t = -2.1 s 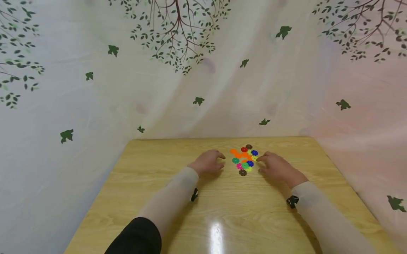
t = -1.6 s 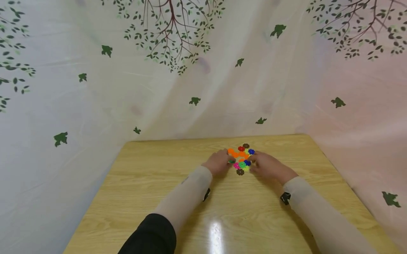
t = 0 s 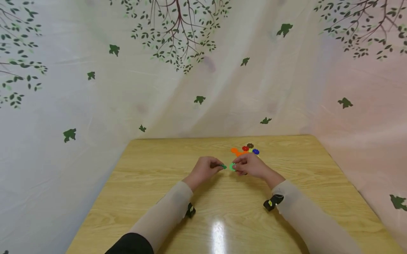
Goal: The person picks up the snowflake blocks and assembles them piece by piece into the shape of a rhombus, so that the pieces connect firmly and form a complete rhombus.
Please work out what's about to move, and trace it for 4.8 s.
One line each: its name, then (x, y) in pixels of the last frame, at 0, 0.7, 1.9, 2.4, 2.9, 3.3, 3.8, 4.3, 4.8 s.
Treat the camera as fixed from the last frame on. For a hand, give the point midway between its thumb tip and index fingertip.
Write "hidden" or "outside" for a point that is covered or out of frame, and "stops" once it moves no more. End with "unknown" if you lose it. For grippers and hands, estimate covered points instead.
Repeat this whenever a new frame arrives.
brown snowflake block: (244, 172) (244, 172) (244, 172) (243, 171) (243, 170) (242, 171) (238, 169) (234, 168) (233, 168)
right hand: (234, 166) (230, 167) (237, 164) (244, 169) (244, 171) (244, 171) (239, 168) (235, 168) (234, 169)

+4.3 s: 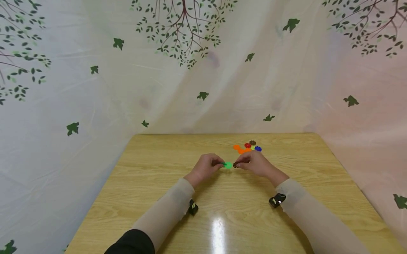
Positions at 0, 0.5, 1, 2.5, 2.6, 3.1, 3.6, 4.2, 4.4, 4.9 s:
yellow snowflake block: hidden hidden hidden (250, 164) (250, 164) (251, 164) (251, 163) (249, 164) (246, 163) (241, 164)
right hand: (237, 165) (236, 166) (236, 166) (251, 163) (252, 163) (252, 165) (252, 164) (251, 162) (248, 162) (243, 162)

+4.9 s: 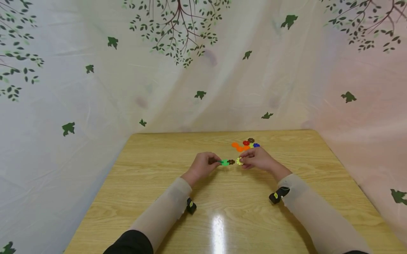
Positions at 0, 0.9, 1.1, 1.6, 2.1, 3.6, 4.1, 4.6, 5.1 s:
dark green snowflake block: (221, 162) (221, 163) (221, 163) (222, 165) (223, 171) (221, 173) stops
yellow snowflake block: (239, 162) (237, 163) (237, 164) (236, 163) (236, 163) (232, 162) (231, 160) stops
orange snowflake block: hidden hidden hidden hidden hidden (247, 155) (242, 156) (237, 159) (234, 159)

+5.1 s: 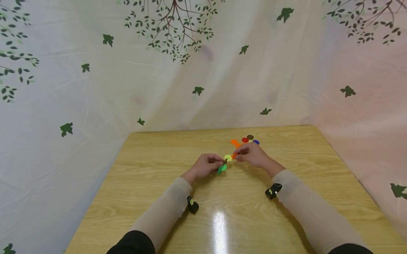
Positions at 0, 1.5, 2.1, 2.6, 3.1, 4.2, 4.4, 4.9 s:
dark green snowflake block: (219, 171) (220, 180) (218, 180) (220, 179) (225, 182) stops
light green snowflake block: (223, 168) (222, 173) (220, 174) (221, 173) (224, 175) stops
brown snowflake block: (225, 162) (223, 167) (222, 167) (222, 167) (224, 168) stops

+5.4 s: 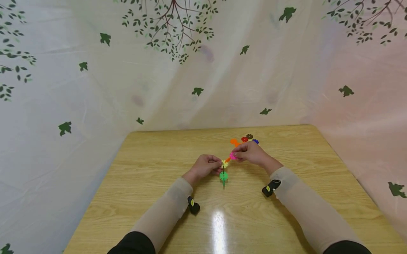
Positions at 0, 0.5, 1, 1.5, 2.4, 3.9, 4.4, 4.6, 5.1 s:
dark green snowflake block: (224, 183) (224, 184) (224, 184) (227, 185) (232, 191) (230, 191) stops
light green snowflake block: (224, 176) (224, 177) (224, 177) (226, 178) (230, 185) (227, 185) stops
brown snowflake block: (224, 170) (224, 170) (224, 170) (225, 172) (226, 179) stops
yellow snowflake block: (225, 164) (225, 165) (225, 165) (226, 166) (223, 174) stops
orange snowflake block: (228, 160) (228, 161) (228, 161) (228, 162) (225, 168) stops
pink snowflake block: (233, 157) (233, 157) (232, 158) (231, 158) (227, 164) (225, 163) (225, 164) stops
yellow snowflake block: (257, 147) (257, 147) (257, 147) (257, 147) (257, 147) (256, 149) (245, 152) (239, 155) (232, 160)
right hand: (233, 154) (234, 154) (232, 155) (233, 155) (234, 156) (258, 148) (247, 151) (241, 154) (234, 157)

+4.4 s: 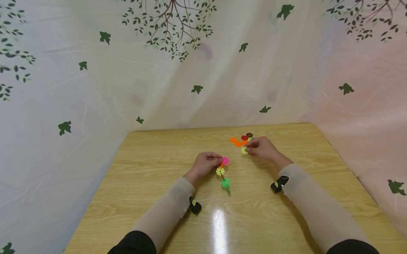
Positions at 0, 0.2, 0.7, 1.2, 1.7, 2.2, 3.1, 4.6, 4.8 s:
yellow snowflake block: (245, 150) (239, 153) (232, 158) (230, 159) (228, 159) (228, 158) (228, 157) (231, 159) (231, 160)
blue snowflake block: hidden hidden hidden hidden hidden hidden (248, 151) (235, 153) (234, 154)
right hand: (246, 149) (241, 152) (234, 155) (232, 158) (229, 158) (234, 152) (249, 151) (236, 150) (235, 151)

